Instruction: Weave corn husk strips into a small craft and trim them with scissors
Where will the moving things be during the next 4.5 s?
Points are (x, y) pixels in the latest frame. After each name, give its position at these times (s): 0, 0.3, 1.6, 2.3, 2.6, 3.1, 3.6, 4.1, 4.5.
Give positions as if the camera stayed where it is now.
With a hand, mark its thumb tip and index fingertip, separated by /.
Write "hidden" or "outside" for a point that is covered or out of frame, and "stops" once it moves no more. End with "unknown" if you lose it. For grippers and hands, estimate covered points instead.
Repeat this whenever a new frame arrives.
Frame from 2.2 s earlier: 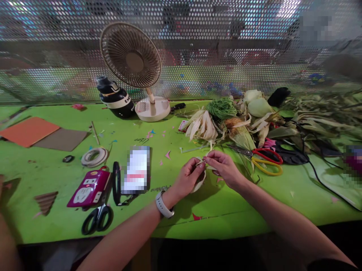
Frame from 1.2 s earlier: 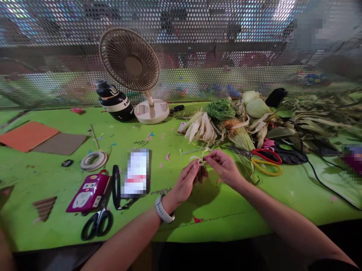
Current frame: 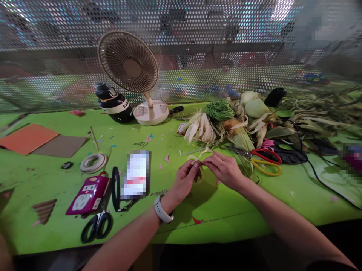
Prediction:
small woven corn husk craft with loose strips: (199, 162) (199, 162) (201, 164) (199, 164) (200, 166) (204, 167) (205, 167) (206, 173) (203, 161)
left hand: (200, 164)/(200, 173) (200, 163)/(200, 173) (202, 164)/(200, 172) (198, 163)/(197, 172) (200, 164)/(201, 170) (208, 174)/(209, 178) (205, 172)/(205, 179) (205, 175)/(207, 179) (200, 161)/(197, 171)
right hand: (206, 163)/(202, 165) (205, 163)/(203, 163) (209, 158)/(209, 166) (208, 173)/(199, 163) (204, 175)/(199, 173) (211, 161)/(206, 165) (207, 164)/(205, 167) (221, 162)/(227, 168) (219, 157)/(220, 161)

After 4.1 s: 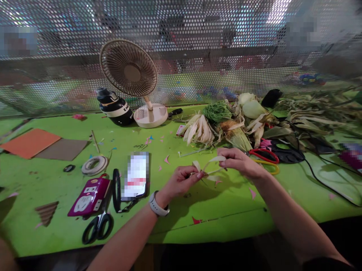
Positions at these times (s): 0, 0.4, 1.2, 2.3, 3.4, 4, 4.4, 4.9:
small woven corn husk craft with loose strips: (204, 173) (201, 161) (201, 166) (208, 174) (207, 175) (208, 176) (204, 174) (202, 176)
left hand: (203, 174)/(206, 179) (199, 162)/(196, 171) (202, 166)/(201, 174) (212, 184)/(211, 191) (213, 183)/(211, 190) (210, 179)/(211, 186) (207, 175)/(209, 182) (207, 180)/(206, 184)
right hand: (219, 162)/(225, 168) (216, 157)/(218, 160) (206, 168)/(199, 166) (203, 163)/(201, 168) (203, 168)/(201, 166) (204, 163)/(205, 147) (213, 154)/(209, 147) (206, 174)/(201, 172)

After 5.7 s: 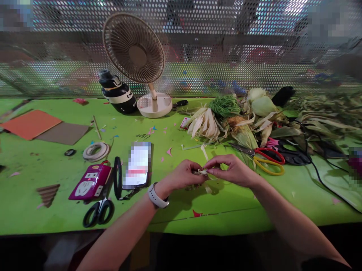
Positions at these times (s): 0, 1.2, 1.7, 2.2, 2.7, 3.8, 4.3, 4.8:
small woven corn husk craft with loose strips: (203, 172) (202, 170) (205, 162) (206, 154) (207, 155) (201, 158) (203, 159) (209, 162)
left hand: (208, 179)/(205, 182) (207, 176)/(205, 175) (203, 162)/(209, 161) (199, 158)/(204, 153) (201, 160)/(201, 154) (198, 154)/(203, 152) (202, 159)/(206, 153) (205, 162)/(203, 167)
right hand: (209, 172)/(204, 171) (206, 168)/(204, 168) (209, 160)/(205, 160) (214, 155)/(210, 152) (204, 161)/(204, 157) (200, 167)/(205, 167) (204, 159)/(204, 164) (217, 150)/(215, 153)

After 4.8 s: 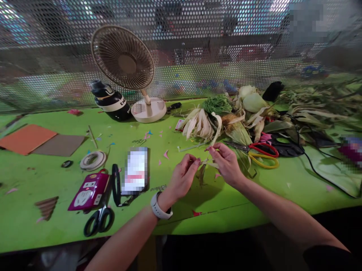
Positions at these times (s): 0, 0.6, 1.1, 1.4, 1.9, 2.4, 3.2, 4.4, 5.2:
small woven corn husk craft with loose strips: (204, 162) (199, 160) (201, 159) (199, 159) (201, 161) (201, 162) (196, 158) (206, 168) (201, 167)
left hand: (200, 161)/(198, 167) (197, 158)/(196, 163) (199, 159)/(197, 163) (198, 158)/(197, 161) (197, 157)/(195, 162) (198, 158)/(196, 161) (197, 156)/(198, 154) (208, 166)/(206, 174) (207, 171)/(201, 173)
right hand: (210, 150)/(209, 153) (202, 160)/(203, 159) (204, 157)/(204, 157) (202, 159)/(200, 162) (212, 150)/(209, 153) (203, 159)/(201, 162) (200, 162)/(201, 157) (205, 150)/(206, 156) (203, 152)/(203, 155)

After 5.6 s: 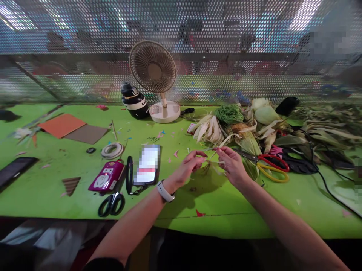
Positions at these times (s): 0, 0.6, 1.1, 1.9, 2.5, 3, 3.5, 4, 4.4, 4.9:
small woven corn husk craft with loose strips: (207, 162) (208, 159) (203, 157) (199, 153) stops
left hand: (208, 160)/(208, 158) (210, 160)/(206, 163) (207, 159)/(205, 164) (202, 151)/(199, 156) (201, 155)/(203, 154) (200, 153)/(201, 158) (200, 155)/(193, 138) (201, 156)/(197, 141) (198, 153)/(198, 157) (203, 154)/(202, 160)
right hand: (217, 150)/(217, 152) (213, 151)/(211, 158) (205, 146)/(205, 149) (207, 155)/(211, 162) (205, 154)/(198, 153) (204, 156)/(198, 155) (202, 158)/(200, 158) (203, 157)/(199, 158) (204, 156)/(199, 151) (204, 159)/(197, 148)

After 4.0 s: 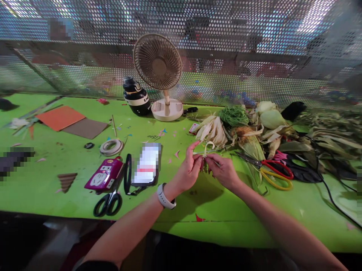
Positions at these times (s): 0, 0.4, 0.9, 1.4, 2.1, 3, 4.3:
left hand: (204, 159)/(201, 143) (201, 155)/(201, 160) (206, 156)/(205, 162) (211, 163)/(211, 169) (214, 171)/(211, 175) (206, 156)/(202, 163) (212, 161)/(210, 164)
right hand: (206, 159)/(201, 160) (207, 159)/(202, 153) (207, 162)/(200, 150) (210, 157)/(210, 163) (204, 165)/(203, 160) (205, 160)/(212, 169) (210, 154)/(209, 162)

